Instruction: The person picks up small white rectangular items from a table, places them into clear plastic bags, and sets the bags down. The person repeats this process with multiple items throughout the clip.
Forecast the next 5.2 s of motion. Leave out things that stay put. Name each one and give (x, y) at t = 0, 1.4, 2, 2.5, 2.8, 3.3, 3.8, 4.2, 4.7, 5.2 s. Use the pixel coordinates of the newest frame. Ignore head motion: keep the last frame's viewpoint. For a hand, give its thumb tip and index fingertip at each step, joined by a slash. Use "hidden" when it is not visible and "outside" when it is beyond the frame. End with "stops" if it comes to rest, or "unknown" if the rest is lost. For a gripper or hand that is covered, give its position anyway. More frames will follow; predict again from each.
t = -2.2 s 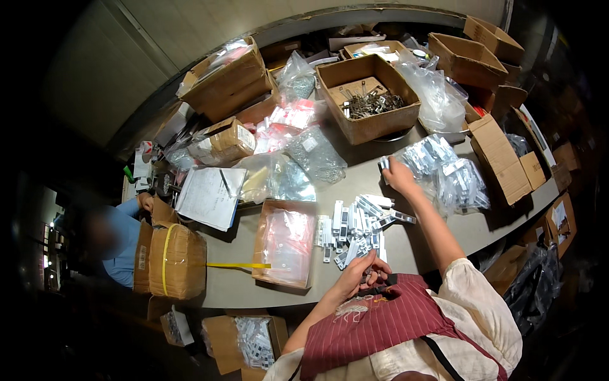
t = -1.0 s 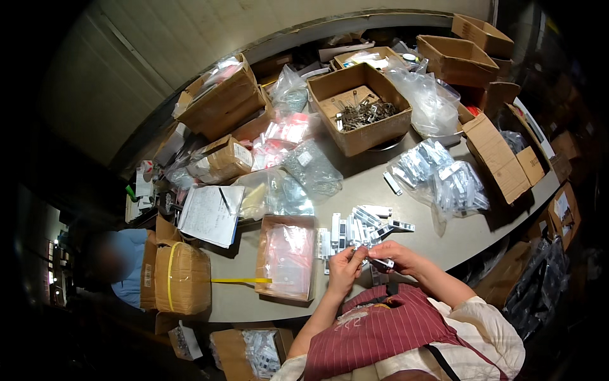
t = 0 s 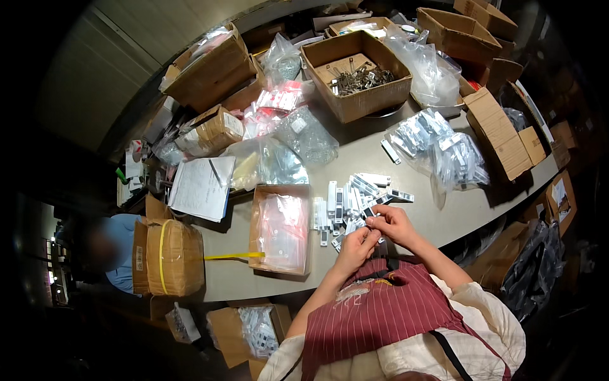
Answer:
white rectangular latch piece: (370, 214) (379, 194) hidden hidden hidden hidden hidden hidden hidden hidden
white rectangular latch piece: (391, 151) (391, 151) (373, 167) (372, 225) (376, 211) (353, 223) (382, 174) (378, 185) (386, 184) (386, 184)
left hand: (377, 231)/(377, 242) (323, 216)/(327, 227) (351, 222)/(357, 222) (360, 212)/(354, 226) (348, 225)/(347, 236) (365, 218)/(369, 224) (221, 184)/(228, 193) (258, 156)/(256, 159) (250, 158)/(245, 149) (246, 227)/(237, 216)
right hand: (370, 219)/(371, 222) (382, 184)/(372, 192) (386, 164)/(383, 172) (369, 215)/(363, 224) (374, 200)/(371, 213) (367, 210)/(368, 214) (390, 168)/(392, 164) (384, 182)/(383, 176) (401, 142)/(398, 127) (417, 146)/(415, 121)

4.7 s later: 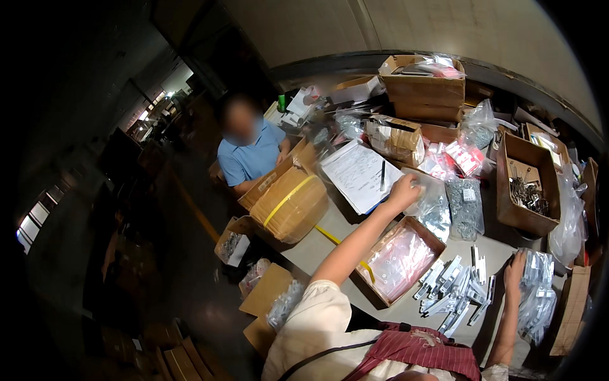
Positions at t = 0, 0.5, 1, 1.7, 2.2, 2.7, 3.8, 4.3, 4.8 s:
left hand: (419, 189)/(418, 178) (390, 243)/(390, 229) (471, 328)/(480, 323) (469, 315)/(481, 303) (462, 309)/(472, 298) (461, 310)/(472, 302) (458, 314)/(469, 301) (469, 315)/(479, 299) (473, 318)/(473, 313)
right hand: (514, 263)/(520, 250) (522, 276)/(535, 257) (510, 281)/(517, 264) (508, 292)/(512, 278) (496, 300)/(498, 282) (499, 291)/(504, 282) (503, 300)/(506, 291) (508, 298)/(503, 293) (482, 310)/(488, 297)

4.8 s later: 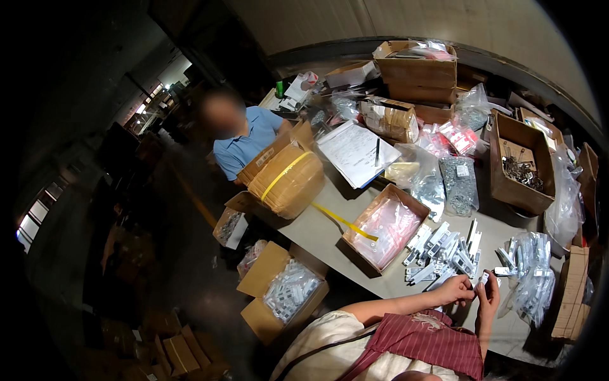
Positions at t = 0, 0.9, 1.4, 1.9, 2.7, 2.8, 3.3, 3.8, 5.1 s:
white rectangular latch piece: (483, 281) (468, 306) (464, 300) (461, 294) (470, 270) (478, 271) hidden hidden hidden
white rectangular latch piece: hidden (495, 289) (495, 289) (495, 289) (495, 289) (495, 289) (474, 303) (470, 309) (479, 258)
small dark metal clips: hidden hidden hidden hidden (449, 278) (449, 281) (452, 284) (455, 287) (450, 305)
left hand: (471, 294)/(471, 290) (470, 289)/(463, 298) (461, 277)/(459, 287) (460, 278)/(457, 288) (452, 263)/(456, 270) (452, 268)/(456, 275) (464, 287)/(462, 291) (467, 291)/(459, 296) (465, 300)/(463, 310)
right hand: (480, 285)/(485, 272) (473, 294)/(469, 287) (467, 302)/(468, 296) (466, 296)/(468, 291) (471, 275)/(472, 269) (478, 278)/(485, 271) (476, 305)/(469, 301) (470, 296)/(462, 302) (480, 267)/(485, 257)

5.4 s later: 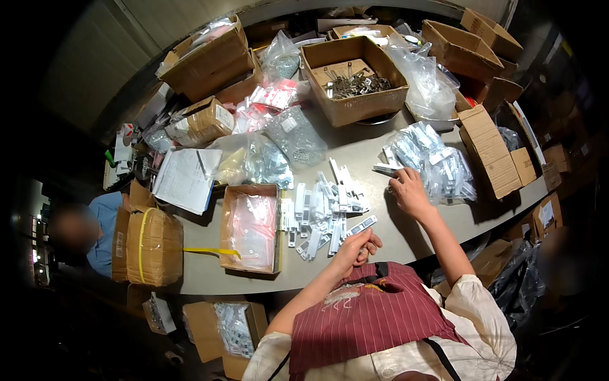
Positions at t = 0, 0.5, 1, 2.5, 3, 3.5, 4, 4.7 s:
white rectangular latch piece: (395, 182) (379, 235) (383, 249) (381, 226) (382, 225) (390, 218) (376, 226) (375, 230)
small dark metal clips: (358, 250) (355, 243) (352, 237) stops
left hand: (369, 230)/(377, 244) (355, 221)/(362, 228) (369, 235)/(363, 240) (374, 234)/(370, 245) (375, 235)/(368, 246) (340, 248)/(351, 257) (369, 231)/(365, 229) (364, 234)/(364, 232)
right hand: (397, 194)/(394, 180) (371, 227)/(380, 225) (376, 235)/(368, 249) (387, 215)/(374, 224) (387, 212)/(375, 222) (398, 206)/(385, 213) (376, 221)/(378, 218) (374, 224)/(376, 221)

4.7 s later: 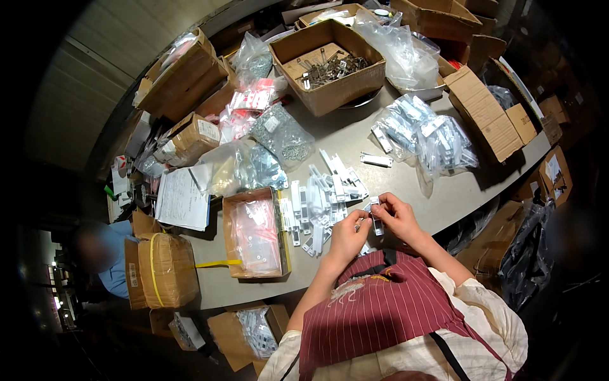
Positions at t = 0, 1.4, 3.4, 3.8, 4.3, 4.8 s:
white rectangular latch piece: (376, 215) (373, 218) (360, 180) stops
white rectangular latch piece: (377, 160) (377, 160) (387, 192) (370, 237) (370, 232) (370, 229)
left hand: (367, 221)/(366, 218) (367, 217)/(363, 218) (354, 226)/(361, 229) (358, 219)/(361, 225) (354, 217)/(353, 227) (350, 222)/(348, 233)
right hand: (375, 209)/(377, 205) (373, 212)/(377, 206) (382, 191)/(382, 190) (371, 227)/(364, 233) (364, 218)/(364, 231) (364, 218)/(368, 227)

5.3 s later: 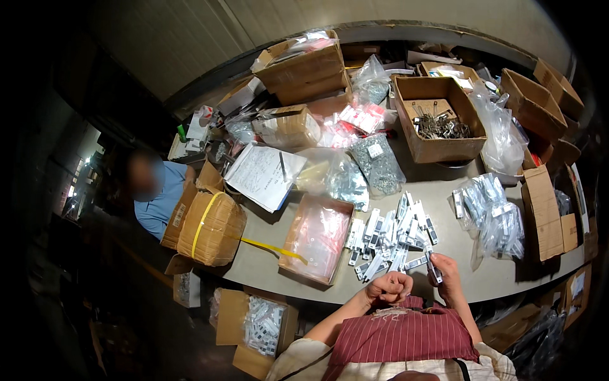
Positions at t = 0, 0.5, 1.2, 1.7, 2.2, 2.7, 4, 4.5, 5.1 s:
white rectangular latch piece: (434, 269) (432, 266) (425, 262) (423, 245) hidden hidden hidden hidden hidden
white rectangular latch piece: (459, 204) (459, 204) (459, 204) (459, 204) (454, 200) (439, 248) (396, 288) (387, 284) (362, 286)
left hand: (400, 285)/(398, 294) (417, 270)/(412, 285) (422, 277)/(413, 282) (411, 282)/(413, 286) (399, 266)/(406, 278) (400, 266)/(399, 277) (383, 263)/(387, 271) (380, 267)/(384, 275) (374, 303)/(362, 302)
right hand: (435, 255)/(432, 265) (435, 252)/(430, 261) (425, 260)/(426, 267) (420, 243)/(423, 249) (450, 213)/(459, 207) (444, 245)/(440, 249) (388, 265)/(385, 273) (386, 259)/(385, 271) (370, 276)/(361, 279)

